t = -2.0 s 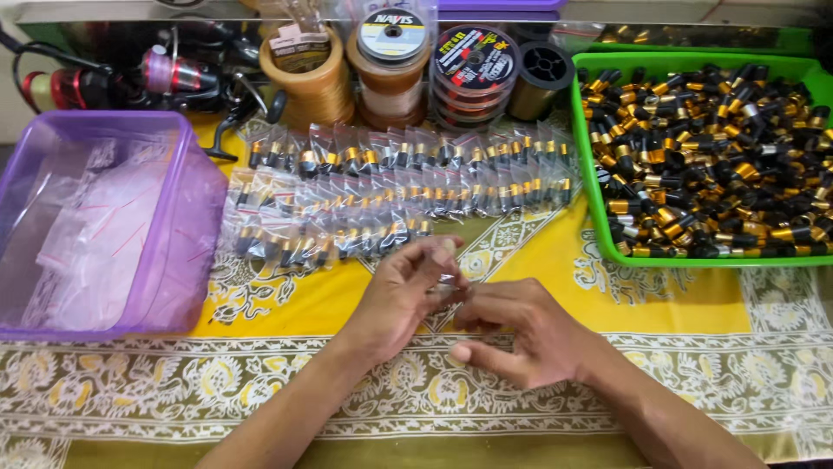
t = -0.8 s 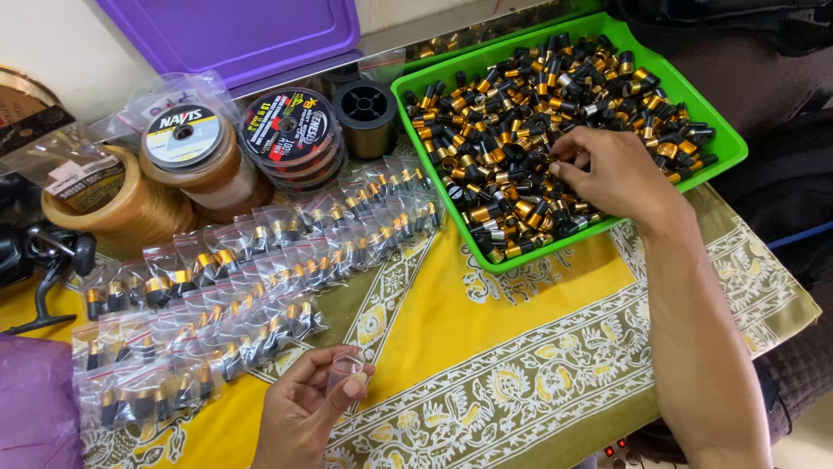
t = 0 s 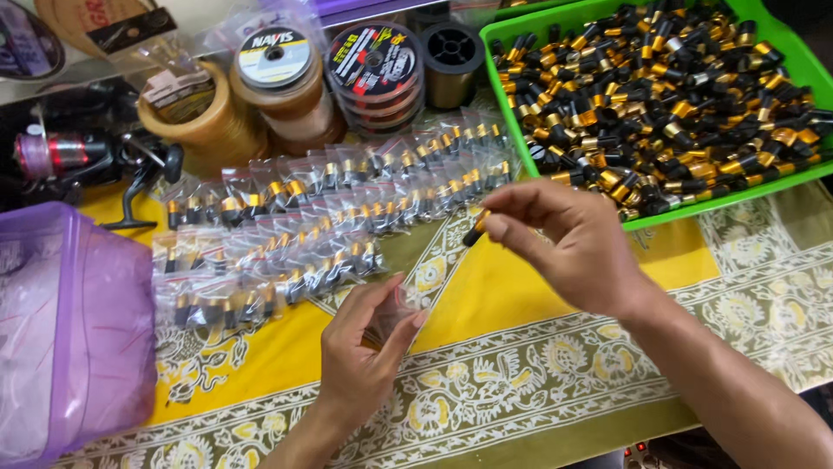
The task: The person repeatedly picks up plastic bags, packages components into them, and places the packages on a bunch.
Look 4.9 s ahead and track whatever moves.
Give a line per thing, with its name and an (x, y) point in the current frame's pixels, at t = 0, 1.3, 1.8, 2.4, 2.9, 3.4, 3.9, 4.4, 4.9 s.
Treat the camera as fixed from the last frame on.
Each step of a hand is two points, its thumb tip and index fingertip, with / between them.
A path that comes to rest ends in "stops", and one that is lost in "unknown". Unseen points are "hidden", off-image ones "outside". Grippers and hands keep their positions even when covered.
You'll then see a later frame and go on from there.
small clear zip bag: (388, 317) (409, 314) (413, 312) (410, 316) (413, 325) (410, 333) (409, 319) (418, 295) (326, 255)
black and gold cap: (476, 228) (411, 311) (413, 316) (412, 320) (415, 328) (411, 327) (408, 326) (420, 300) (332, 262)
left hand: (421, 317)/(403, 278) (401, 304)/(411, 298) (397, 299)/(406, 297) (396, 303)/(404, 304) (398, 311)/(406, 311) (402, 316)/(410, 314) (383, 303)/(390, 308) (411, 317)/(415, 296) (321, 271)/(297, 238)
right hand: (490, 229)/(481, 212) (425, 302)/(422, 290) (427, 296)/(428, 301) (422, 304)/(420, 304) (418, 309)/(418, 313) (414, 316)/(414, 316) (422, 301)/(430, 308) (439, 288)/(444, 287) (418, 305)/(420, 305)

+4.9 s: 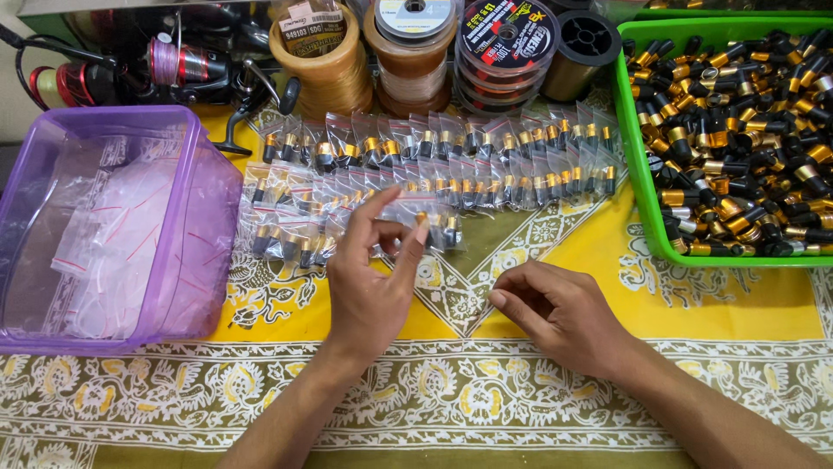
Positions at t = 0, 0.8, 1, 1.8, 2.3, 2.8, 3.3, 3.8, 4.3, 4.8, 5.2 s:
small clear zip bag: (419, 218) (449, 223) (453, 226) (463, 233) (459, 225) stops
black and gold cap: (423, 227) (445, 222) (449, 224) (456, 226) stops
left hand: (417, 232)/(399, 194) (441, 213)/(447, 198) (448, 216)/(456, 200) (465, 222)/(468, 219) (425, 227)/(420, 225) (200, 312)/(198, 287) (8, 262)/(39, 231) (75, 255)/(92, 247) (72, 253)/(93, 254) outside/(4, 214) (202, 244)/(205, 212)
right hand: (495, 290)/(495, 291) (493, 296)/(487, 290) (492, 297)/(488, 291) (491, 296)/(487, 290) (490, 297)/(486, 292) (487, 303)/(487, 298) (497, 298)/(500, 295) (508, 294)/(514, 294) (506, 295)/(510, 295) (498, 296)/(500, 296) (488, 301)/(492, 299)

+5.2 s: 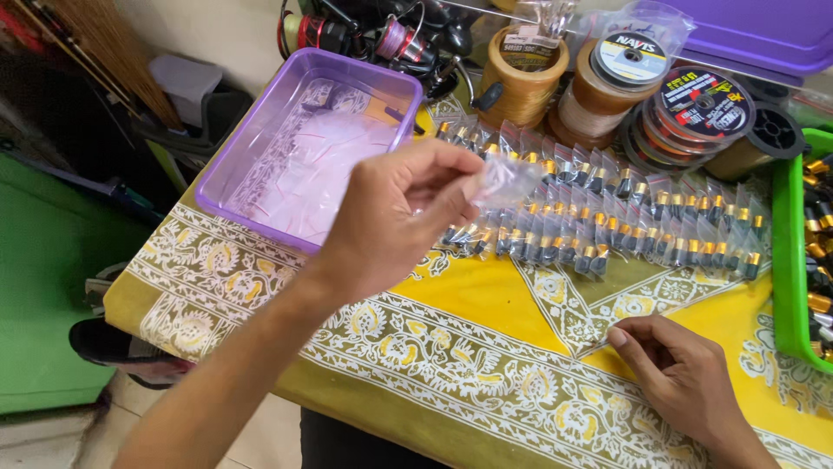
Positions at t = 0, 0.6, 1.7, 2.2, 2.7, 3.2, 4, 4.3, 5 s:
small clear zip bag: (505, 182) (604, 319) (614, 330) (618, 332) (622, 337) (606, 330) (579, 317) (591, 319) (595, 311)
left hand: (477, 195)/(484, 171) (616, 318)/(624, 297) (618, 354)/(632, 298) (624, 361)/(631, 308) (634, 361)/(631, 316) (610, 357)/(618, 310) (583, 343)/(592, 299) (601, 342)/(605, 302) (606, 335)/(611, 283)
right hand: (613, 338)/(613, 339) (597, 356)/(647, 294) (615, 354)/(623, 305) (622, 359)/(623, 337) (636, 364)/(628, 327) outside outside outside outside

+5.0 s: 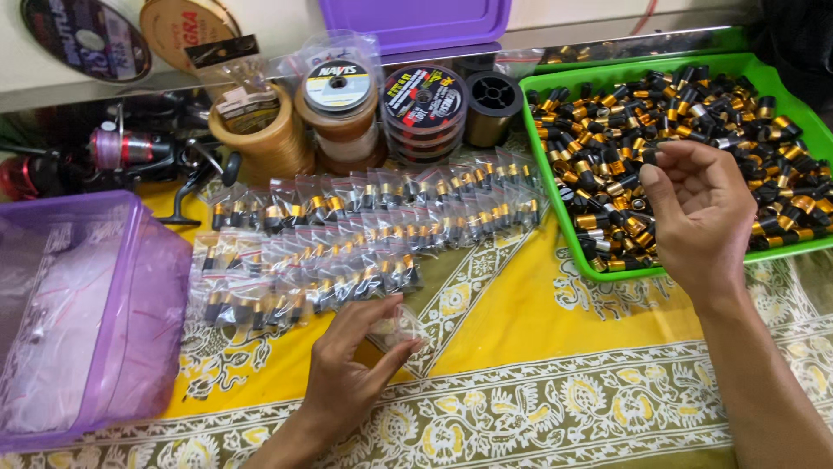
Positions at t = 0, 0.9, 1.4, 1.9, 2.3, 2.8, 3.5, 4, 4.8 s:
small clear zip bag: (396, 330) (404, 335) (409, 342) (423, 341) (424, 341) (422, 353) (418, 356) (415, 356) (402, 313)
black and gold cap: (651, 156) (420, 324) (417, 338) (422, 339) (425, 339) hidden hidden (409, 367) (403, 324)
left hand: (416, 345)/(398, 296) (413, 343)/(398, 299) (426, 364)/(406, 296) (398, 326)/(409, 324) (399, 326)/(406, 326) (408, 338)/(416, 329) (404, 333)/(411, 335) (395, 332)/(402, 330) (390, 315)/(396, 309)
right hand: (648, 171)/(664, 148) (415, 333)/(419, 309) (412, 340)/(405, 330) (428, 327)/(426, 315) (431, 329)/(436, 310) (419, 340)/(421, 335) (414, 339)/(417, 341) (419, 339)/(435, 348) (437, 305)/(431, 285)

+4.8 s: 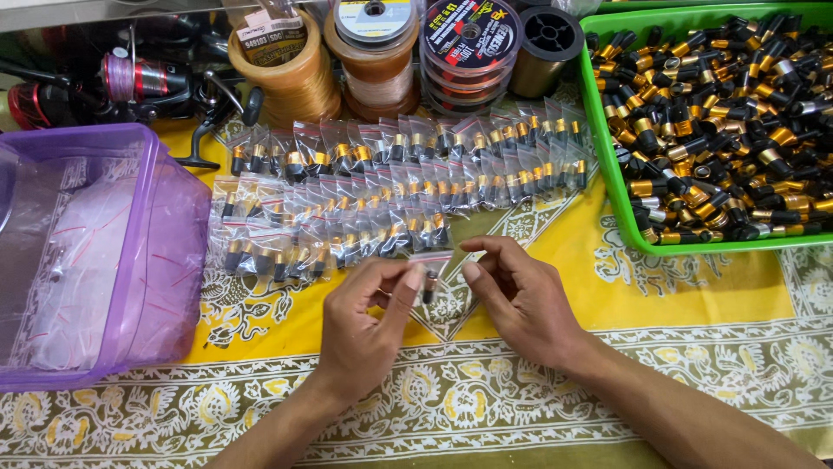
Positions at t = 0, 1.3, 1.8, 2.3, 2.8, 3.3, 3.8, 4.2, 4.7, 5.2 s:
small clear zip bag: (428, 276) (440, 232) (445, 233) stops
black and gold cap: (428, 288) (443, 240) stops
small clear zip bag: hidden hidden hidden hidden hidden hidden hidden hidden (14, 239) (366, 306)
left hand: (420, 279)/(425, 272) (440, 204)/(432, 180) (440, 220)/(446, 170) (430, 202)/(429, 165) (399, 256)/(387, 245) (103, 264)/(116, 249) (96, 249)/(70, 276) (112, 252)/(70, 245) (32, 239)/(20, 257) (361, 307)/(360, 298)
right hand: (468, 271)/(462, 249) (475, 268)/(462, 255) (474, 269)/(464, 256) (475, 268)/(463, 256) (467, 270)/(462, 281) (461, 279)/(478, 304) (467, 276)/(480, 301) (462, 280)/(474, 302) (459, 282)/(474, 305) (469, 277)/(460, 276)

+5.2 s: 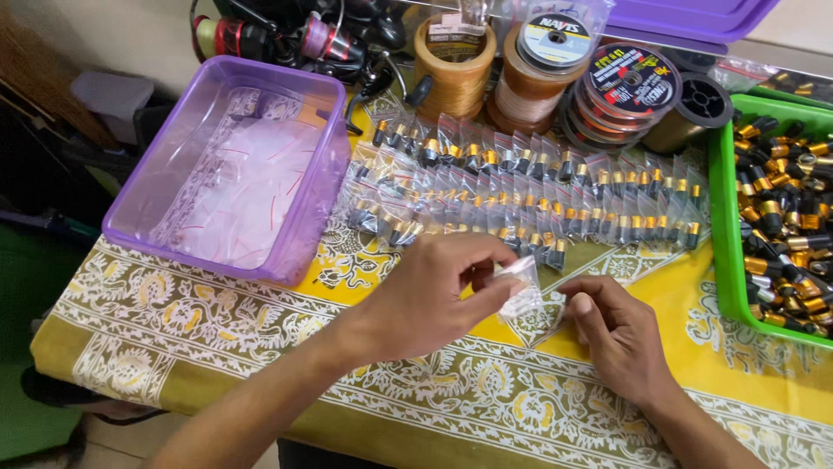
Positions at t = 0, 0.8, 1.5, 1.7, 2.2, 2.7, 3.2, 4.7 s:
small clear zip bag: (519, 288) (555, 315) (561, 312) (563, 313) (543, 299) (540, 301) (545, 308) (553, 316)
black and gold cap: hidden hidden hidden hidden hidden hidden outside (557, 316)
left hand: (518, 287)/(512, 279) (576, 351)/(581, 299) (565, 326)/(569, 292) (567, 323)/(565, 295) (547, 321)/(552, 279) (546, 319)/(543, 279) (555, 329)/(550, 286) (575, 331)/(572, 292)
right hand: (579, 296)/(562, 294) (570, 316)/(553, 305) (578, 328)/(577, 299) (578, 331)/(576, 301) (770, 257)/(763, 240) outside outside (572, 332)/(571, 311)

